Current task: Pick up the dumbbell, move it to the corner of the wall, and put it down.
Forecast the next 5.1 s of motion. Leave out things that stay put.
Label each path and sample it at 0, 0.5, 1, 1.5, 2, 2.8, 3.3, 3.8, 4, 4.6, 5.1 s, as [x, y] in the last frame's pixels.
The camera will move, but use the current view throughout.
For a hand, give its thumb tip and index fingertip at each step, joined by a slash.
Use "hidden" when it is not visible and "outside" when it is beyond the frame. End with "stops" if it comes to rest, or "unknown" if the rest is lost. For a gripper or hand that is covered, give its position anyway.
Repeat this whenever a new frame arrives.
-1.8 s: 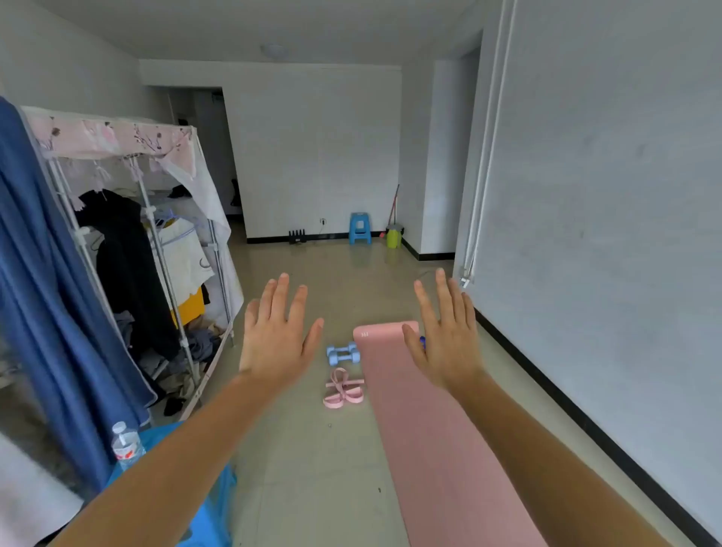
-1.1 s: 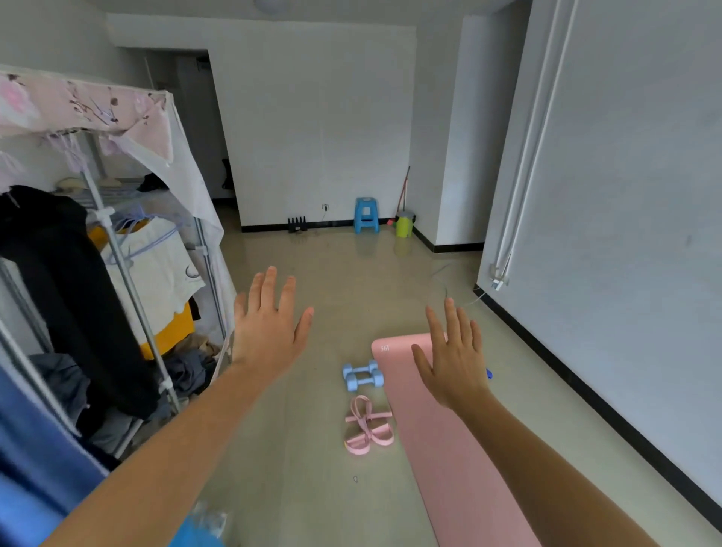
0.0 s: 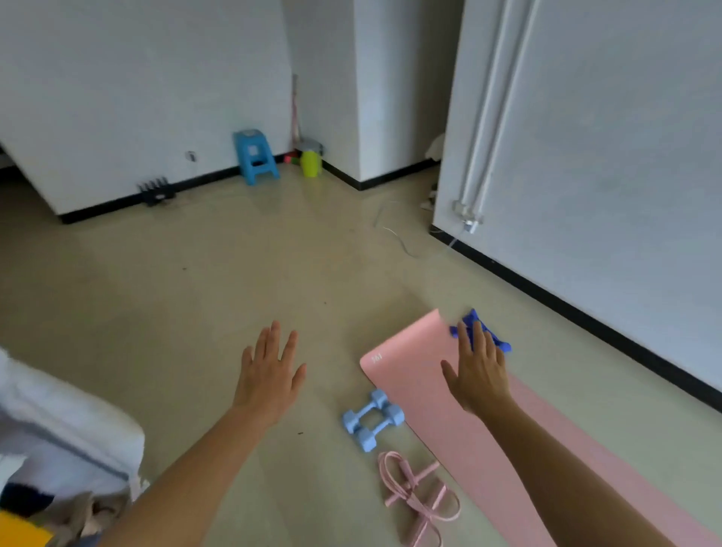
light blue dumbbell: [364, 409] [364, 409] [364, 409] [364, 409] [360, 406] [383, 306] [507, 286] outside outside hidden hidden
light blue dumbbell: [379, 427] [379, 427] [379, 427] [379, 427] [378, 433] [405, 364] [530, 400] outside outside hidden hidden
left hand: [299, 378]/[286, 349] [370, 298]/[370, 280] [374, 318]/[376, 310] [369, 399]/[367, 398] [364, 405]/[364, 406] [394, 306]/[393, 305] [541, 284]/[530, 288] outside outside unknown
right hand: [443, 360]/[466, 326] [448, 337]/[478, 325] [407, 348]/[430, 350] [379, 416]/[390, 425] [372, 432]/[374, 436] [408, 354]/[404, 359] [549, 375]/[538, 387] outside outside unknown

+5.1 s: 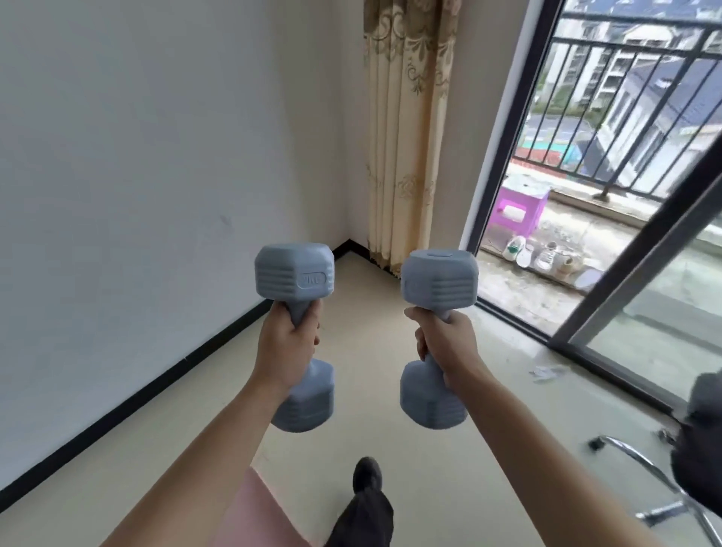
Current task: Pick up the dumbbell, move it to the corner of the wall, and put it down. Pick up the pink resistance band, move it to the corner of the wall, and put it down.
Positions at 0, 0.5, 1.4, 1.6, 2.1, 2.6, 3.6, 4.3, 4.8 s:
light blue dumbbell: [299, 335] [329, 180] [294, 175] [292, 186] [321, 247] [324, 289] [315, 278] stops
light blue dumbbell: [437, 337] [410, 181] [326, 160] [323, 171] [339, 233] [344, 275] [325, 270] stops
left hand: [317, 297]/[310, 316] [334, 166]/[334, 178] [293, 172]/[294, 179] [291, 184]/[292, 189] [322, 245]/[321, 248] [326, 289]/[325, 292] [312, 278]/[311, 278] [295, 199]/[283, 197] [268, 134]/[245, 124]
right hand: [410, 314]/[421, 328] [395, 179]/[402, 184] [317, 166]/[321, 167] [314, 177]/[317, 179] [333, 238]/[335, 239] [339, 278]/[343, 281] [325, 271]/[324, 274] [314, 196]/[311, 189] [276, 127]/[264, 111]

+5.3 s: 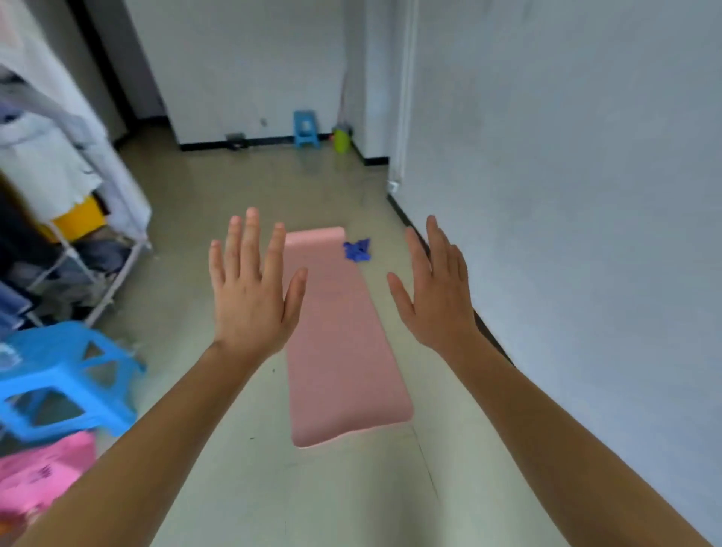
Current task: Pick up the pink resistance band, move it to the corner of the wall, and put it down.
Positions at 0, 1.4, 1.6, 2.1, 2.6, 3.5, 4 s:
left hand: [296, 268]/[273, 230] [142, 153]/[137, 141] [170, 164]/[168, 156] [198, 147]/[200, 143] [228, 178]/[236, 173] [248, 289]/[264, 285] [243, 280]/[254, 278]
right hand: [395, 274]/[412, 232] [195, 160]/[203, 143] [215, 167]/[223, 152] [236, 153]/[245, 143] [248, 184]/[260, 180] [250, 299]/[261, 294] [248, 294]/[257, 285]

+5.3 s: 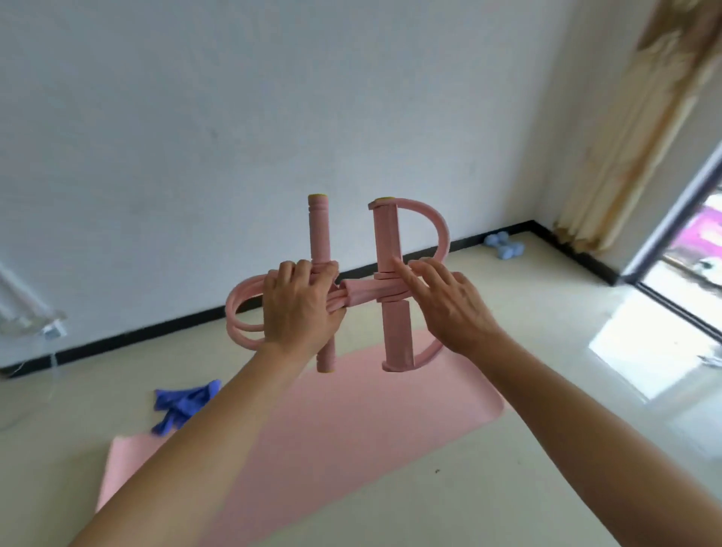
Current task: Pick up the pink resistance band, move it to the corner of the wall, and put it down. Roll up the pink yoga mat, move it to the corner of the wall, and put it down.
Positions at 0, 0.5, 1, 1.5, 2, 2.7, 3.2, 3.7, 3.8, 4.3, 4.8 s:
pink pedal resistance band: [344, 291] [589, 223] [610, 169] [622, 129] [574, 124] [513, 161] [498, 236] [483, 253] [483, 255] [490, 237] [490, 237]
left hand: [340, 301]/[330, 269] [579, 234]/[574, 206] [601, 180]/[596, 159] [613, 137]/[610, 125] [568, 131]/[563, 124] [513, 162]/[507, 160] [498, 236]/[492, 234] [479, 256]/[474, 253] [479, 258]/[474, 255] [487, 223]/[478, 222] [498, 127]/[488, 121]
right hand: [439, 298]/[400, 259] [662, 253]/[645, 206] [660, 191]/[648, 157] [657, 145]/[650, 119] [597, 138]/[587, 118] [535, 167]/[522, 159] [517, 237]/[505, 232] [499, 254]/[494, 252] [498, 255]/[494, 254] [498, 225]/[497, 222] [505, 135]/[505, 126]

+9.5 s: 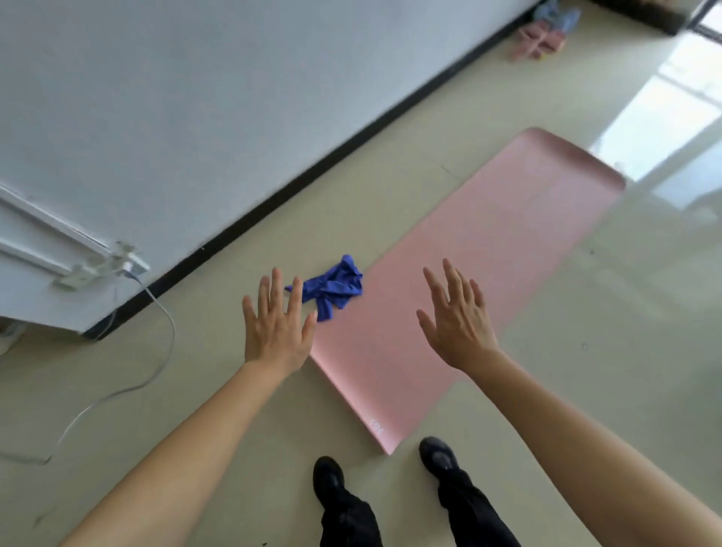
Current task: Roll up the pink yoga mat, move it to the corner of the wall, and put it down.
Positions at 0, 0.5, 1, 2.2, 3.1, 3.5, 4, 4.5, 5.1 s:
pink yoga mat: [468, 265] [468, 265] [468, 265] [468, 265] [436, 324] [444, 317] [473, 299] [476, 290] [478, 260]
left hand: [311, 314]/[291, 281] [339, 385]/[332, 369] [340, 379]/[333, 368] [364, 362]/[368, 354] [388, 348]/[392, 323] [396, 337]/[398, 325] [413, 331]/[423, 313] [440, 308]/[439, 293] [468, 281]/[466, 270]
right hand: [421, 314]/[431, 272] [381, 385]/[386, 360] [359, 427]/[359, 399] [384, 399]/[395, 373] [400, 369]/[418, 348] [425, 350]/[438, 342] [441, 357]/[454, 334] [475, 336]/[476, 321] [477, 316]/[500, 299]

